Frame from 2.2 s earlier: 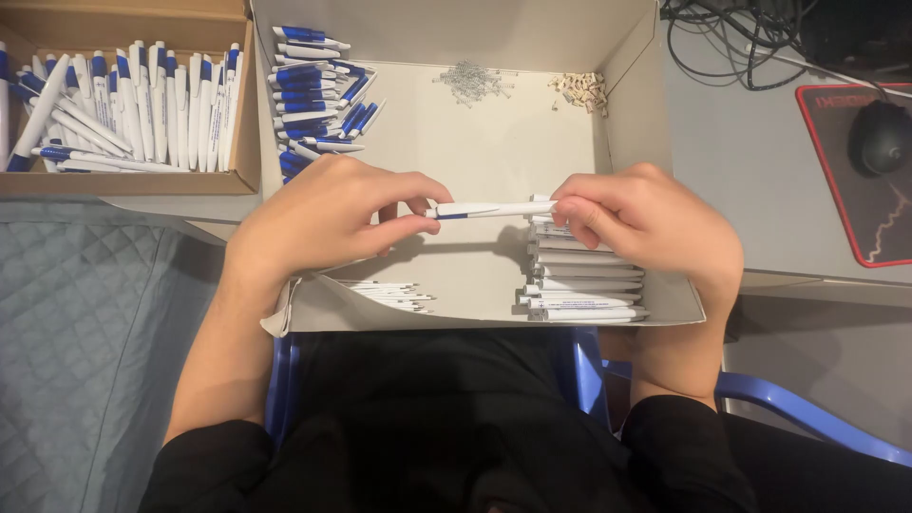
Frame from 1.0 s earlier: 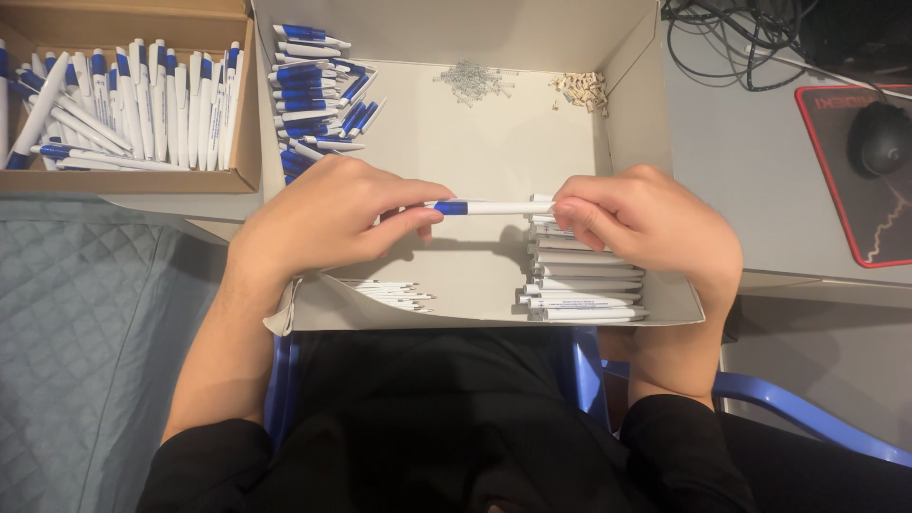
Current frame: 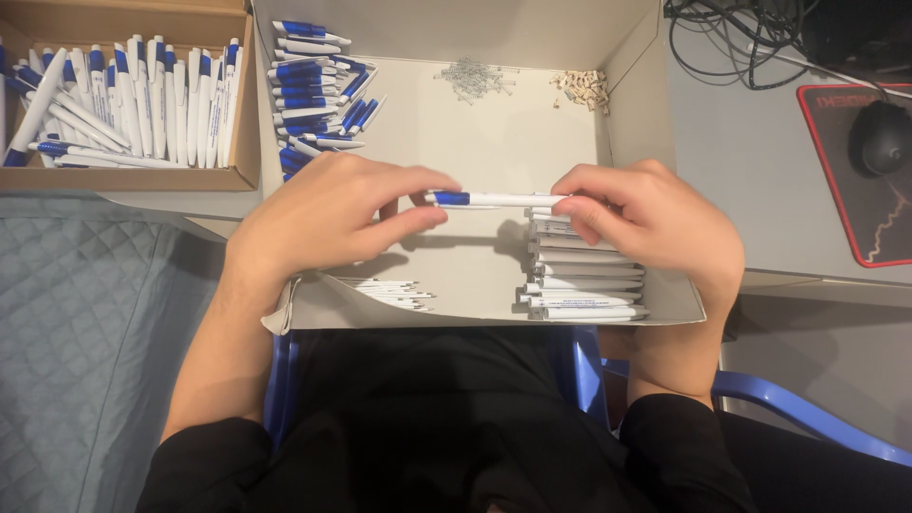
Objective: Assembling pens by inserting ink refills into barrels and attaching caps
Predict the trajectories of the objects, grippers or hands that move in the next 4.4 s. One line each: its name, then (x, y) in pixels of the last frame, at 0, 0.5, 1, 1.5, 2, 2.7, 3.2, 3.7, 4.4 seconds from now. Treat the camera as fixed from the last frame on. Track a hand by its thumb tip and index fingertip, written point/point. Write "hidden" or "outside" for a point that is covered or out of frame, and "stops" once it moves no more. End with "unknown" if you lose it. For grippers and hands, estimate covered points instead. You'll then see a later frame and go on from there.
left hand: (439, 214)/(457, 197) (432, 212)/(431, 226) (435, 210)/(430, 231) (431, 214)/(444, 215) (433, 209)/(409, 252) (437, 213)/(410, 236) (442, 227)/(450, 203) (432, 209)/(402, 248) (437, 217)/(441, 215)

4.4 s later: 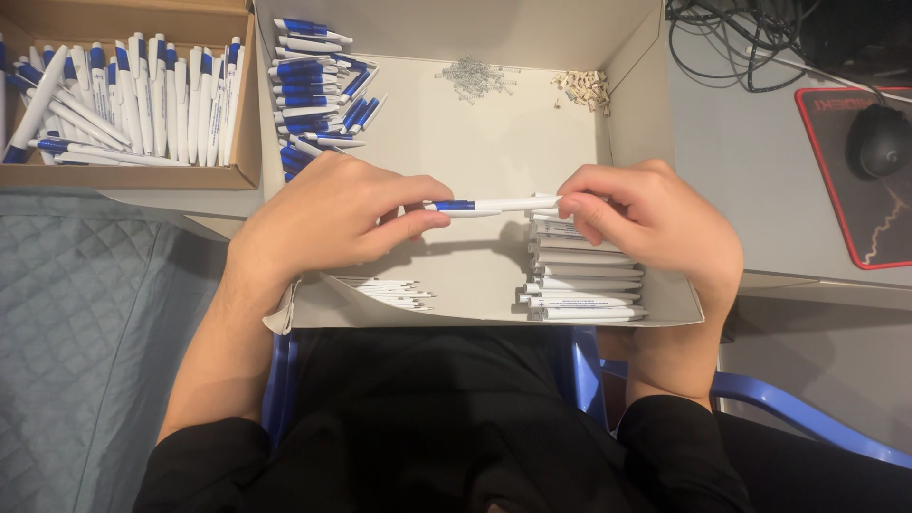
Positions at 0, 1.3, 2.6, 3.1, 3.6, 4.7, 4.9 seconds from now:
white pen barrel: (526, 204) (526, 201) (526, 204) (529, 200) (540, 194) (570, 184) (564, 187)
blue pen cap with white clip: (453, 207) (452, 201) (455, 203) (455, 195) (440, 184) (324, 36) (323, 39)
left hand: (438, 216)/(442, 214) (435, 212)/(449, 192) (434, 210)/(433, 220) (432, 199)/(435, 203) (424, 190)/(438, 176) (291, 49)/(288, 42) (306, 59)/(306, 52)
right hand: (569, 200)/(568, 224) (564, 203)/(565, 225) (566, 203)/(564, 225) (571, 202)/(566, 209) (583, 197)/(576, 208) (607, 194)/(603, 200) (602, 198)/(598, 204)

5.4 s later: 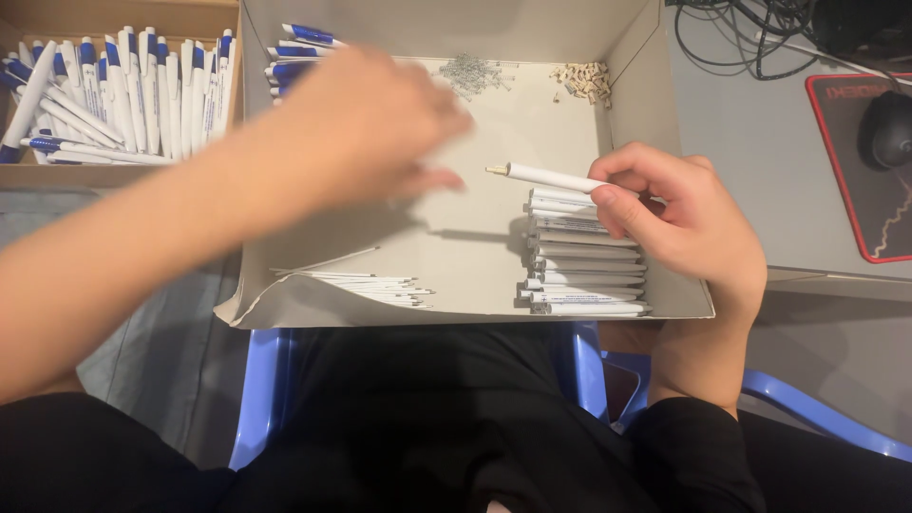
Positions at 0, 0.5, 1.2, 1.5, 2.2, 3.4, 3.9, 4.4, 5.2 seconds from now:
white pen barrel: (560, 178) (552, 211) (558, 214) (560, 213) (568, 200) (565, 208) (558, 216) stops
thin white ink refill: (499, 170) (486, 188) (466, 215) (450, 213) (409, 200) (350, 266) stops
left hand: (458, 192)/(429, 139) (439, 179)/(425, 210) (391, 204)/(364, 226) (358, 205)/(331, 226) (313, 198)/(284, 221) (385, 135)/(364, 142) unknown
right hand: (601, 191)/(599, 196) (575, 228)/(559, 212) (579, 223)/(567, 215) (578, 222)/(568, 215) (584, 213)/(579, 206) (579, 218)/(572, 211) (577, 225)/(570, 214) (577, 217)/(569, 211) (573, 225)/(555, 217)

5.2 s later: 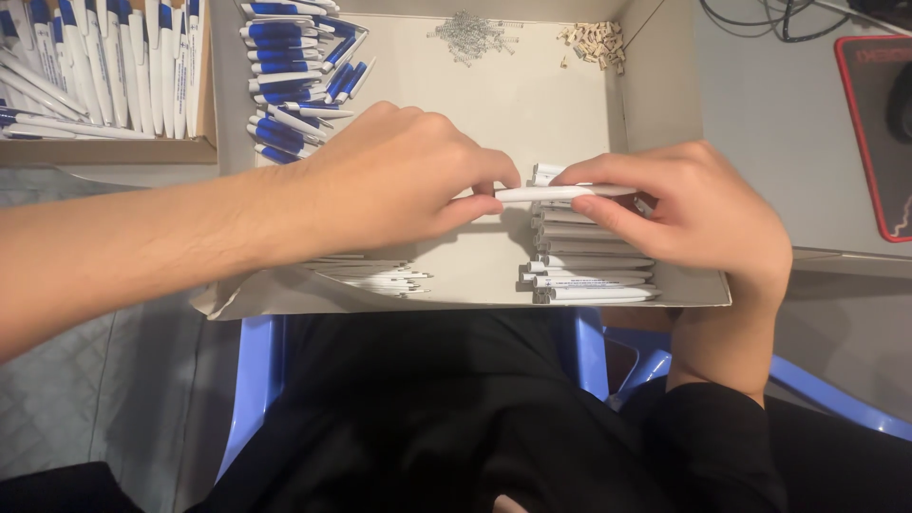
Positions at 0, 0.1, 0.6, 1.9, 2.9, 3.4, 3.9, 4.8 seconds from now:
white pen barrel: (563, 192) (562, 193) (565, 197) (566, 205) (574, 196) (594, 235) hidden hidden
left hand: (492, 199)/(502, 194) (488, 200)/(494, 200) (498, 222)/(485, 235) (423, 85)/(403, 72) unknown
right hand: (579, 203)/(560, 194) (578, 203)/(562, 186) (581, 203)/(576, 192) (582, 207)/(581, 207) (594, 198)/(581, 192) (620, 249)/(609, 230) (619, 270)/(637, 268) (616, 262)/(626, 262)

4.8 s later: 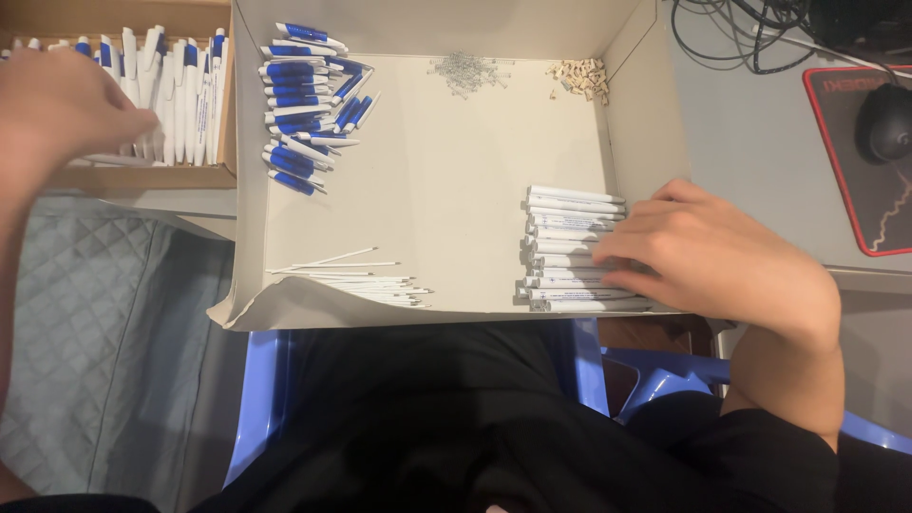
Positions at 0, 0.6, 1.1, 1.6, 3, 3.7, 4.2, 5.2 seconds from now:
white pen with blue cap: (148, 86) (327, 56) (450, 87) (476, 182) (488, 198) (481, 188) stops
left hand: (147, 115)/(129, 134) (336, 99)/(320, 100) (488, 194)/(498, 186) (432, 203)/(444, 177) (425, 198)/(404, 235) (401, 186)/(374, 228) (402, 190)/(394, 221) (404, 193)/(388, 229)
right hand: (606, 275)/(615, 275) (545, 193)/(535, 161) (495, 150)/(476, 143) (513, 193)/(494, 183) (554, 199)/(572, 216) (573, 190)/(577, 206) (578, 184)/(566, 199) (579, 181)/(584, 208)

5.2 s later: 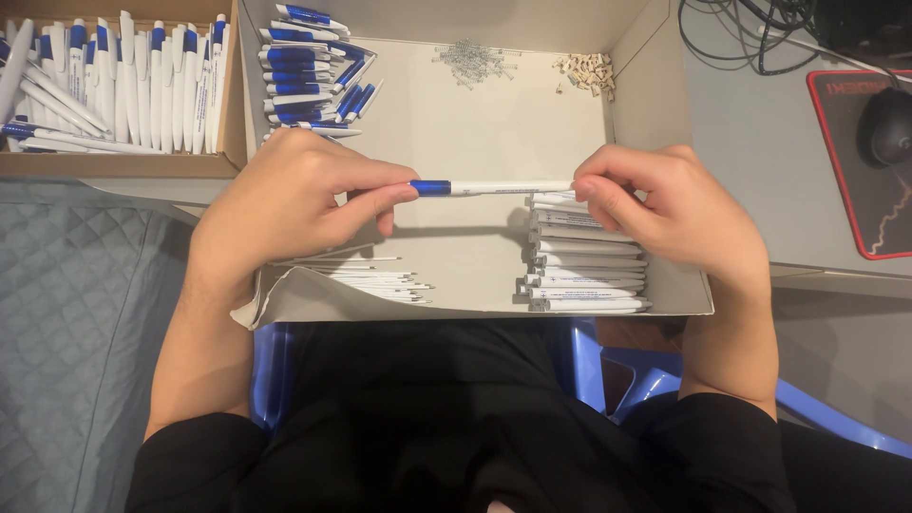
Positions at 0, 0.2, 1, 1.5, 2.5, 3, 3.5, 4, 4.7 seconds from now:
right hand: (586, 181)/(590, 208) (575, 195)/(581, 194) (579, 189)/(584, 191) (575, 193)/(585, 200) (583, 185)/(590, 220) (584, 180)/(587, 216) (586, 183)/(579, 201) (571, 196)/(568, 192) (580, 189)/(583, 216)

